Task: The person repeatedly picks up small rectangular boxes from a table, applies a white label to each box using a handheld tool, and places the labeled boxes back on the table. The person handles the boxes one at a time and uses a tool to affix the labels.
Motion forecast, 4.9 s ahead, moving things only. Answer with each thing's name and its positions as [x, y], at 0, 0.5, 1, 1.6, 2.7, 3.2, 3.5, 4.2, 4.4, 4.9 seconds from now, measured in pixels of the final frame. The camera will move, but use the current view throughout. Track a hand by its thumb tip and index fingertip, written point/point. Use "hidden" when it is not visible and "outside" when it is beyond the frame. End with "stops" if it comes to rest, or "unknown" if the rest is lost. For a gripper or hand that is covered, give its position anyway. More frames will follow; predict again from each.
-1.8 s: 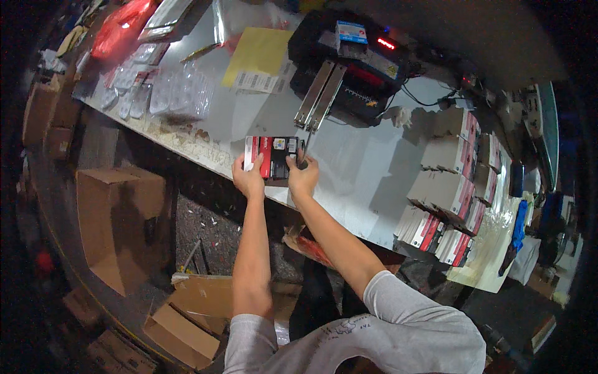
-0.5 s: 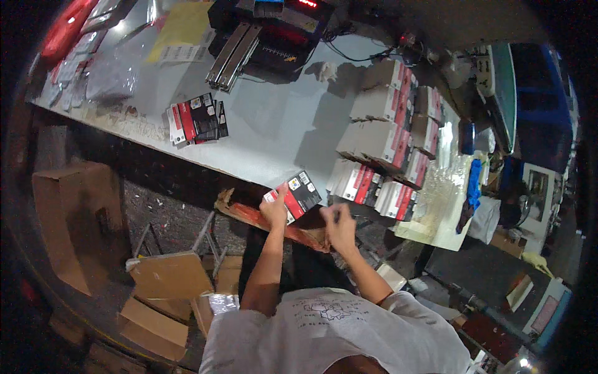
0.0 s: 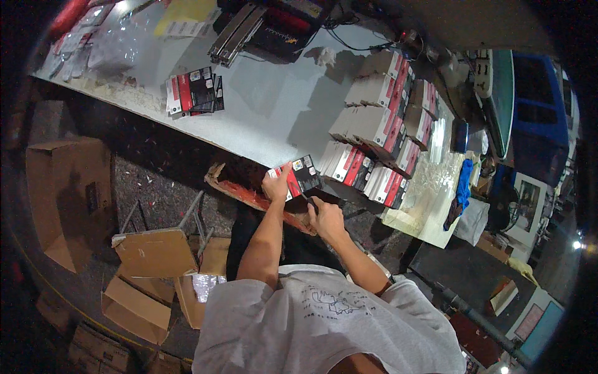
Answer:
bunch of red, black and white packaging cards: [295, 178] [294, 177] [295, 180] [297, 182] [298, 183] [286, 185] [286, 185] [287, 186] [286, 186] [285, 191]
thin metal hand tool with black handle: [309, 201] [311, 187] [303, 195] [305, 195] [310, 202] [310, 199] [308, 200] [309, 201] [303, 200] [312, 211]
left hand: [289, 163]/[281, 170] [287, 163]/[278, 171] [288, 167]/[278, 177] [291, 168]/[283, 176] [294, 170]/[285, 179] [279, 171]/[273, 179] [280, 172]/[273, 181] [282, 172]/[276, 179] [281, 173]/[275, 180] [280, 177]/[272, 183]
right hand: [310, 206]/[314, 198] [304, 195]/[308, 199] [294, 209]/[304, 207] [302, 206]/[308, 206] [312, 209]/[319, 208] [312, 204]/[317, 202] [310, 206]/[317, 207] [310, 208]/[317, 205] [302, 209]/[311, 208] [315, 218]/[320, 215]

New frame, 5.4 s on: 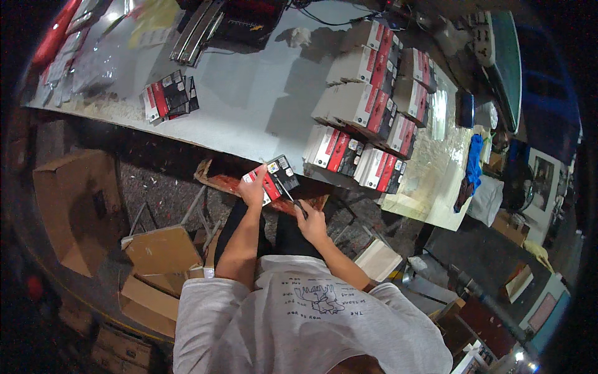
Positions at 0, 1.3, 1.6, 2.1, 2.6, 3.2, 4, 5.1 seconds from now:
bunch of red, black and white packaging cards: [272, 181] [326, 337] [328, 320] [328, 212] [340, 151] stops
bunch of red, black and white packaging cards: [166, 96] [166, 96] [166, 96] [166, 96] [166, 96] [175, 95] [189, 124] [259, 147]
thin metal hand tool with black handle: [296, 203] [339, 305] [327, 261] [356, 191] [358, 201] [200, 97] [227, 120] [290, 149]
left hand: [265, 167]/[258, 173] [295, 332]/[302, 296] [318, 272]/[307, 259] [328, 222]/[305, 193] [342, 155]/[305, 133] [169, 99]/[155, 102] [177, 134]/[161, 131] [265, 149]/[248, 143]
right hand: [297, 208]/[300, 201] [357, 311]/[322, 297] [323, 277]/[314, 265] [358, 191]/[347, 193] [350, 199]/[350, 197] [189, 100]/[201, 94] [208, 127]/[215, 117] [277, 152]/[281, 130]

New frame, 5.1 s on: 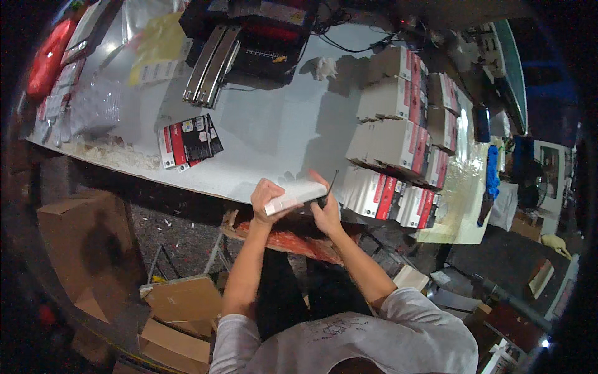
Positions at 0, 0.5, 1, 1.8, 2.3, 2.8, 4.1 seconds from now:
bunch of red, black and white packaging cards: [295, 197] [315, 216] [315, 216] [317, 219] [305, 223] [306, 224] [336, 284]
thin metal hand tool with black handle: [326, 194] [335, 246] [333, 240] [335, 244] [336, 237] [332, 237] [346, 261]
left hand: [301, 198]/[282, 192] [307, 204]/[302, 212] [307, 203]/[302, 212] [311, 208]/[302, 218] [297, 210]/[293, 215] [298, 211]/[294, 216] [336, 276]/[319, 283]
right hand: [312, 198]/[314, 174] [334, 251]/[337, 240] [335, 248]/[340, 239] [338, 252]/[346, 248] [338, 245]/[343, 239] [335, 244]/[341, 240] [364, 260]/[356, 260]

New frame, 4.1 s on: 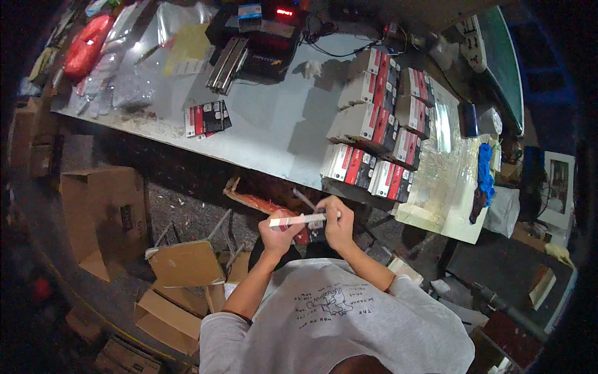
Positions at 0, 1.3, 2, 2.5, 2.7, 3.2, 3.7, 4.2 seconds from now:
bunch of red, black and white packaging cards: [299, 221] [353, 168] stops
bunch of red, black and white packaging cards: [206, 119] [206, 119] [208, 120] [217, 141] [243, 172] [284, 172] [286, 166] [285, 179]
thin metal hand tool with black handle: [310, 205] [391, 212] [258, 139] [226, 129] [251, 156] [316, 168] [313, 162] [324, 188]
left hand: [303, 220]/[290, 227] [357, 170]/[327, 150] [202, 128]/[184, 131] [197, 147]/[200, 152] [243, 164]/[242, 166] [284, 172]/[272, 166] [289, 168]/[278, 160] [281, 172]/[279, 177]
right hand: [323, 203]/[320, 207] [389, 211]/[383, 211] [254, 145]/[257, 136] [227, 150]/[225, 120] [259, 181]/[251, 148] [301, 175]/[302, 165] [298, 174]/[301, 158] [315, 188]/[319, 185]

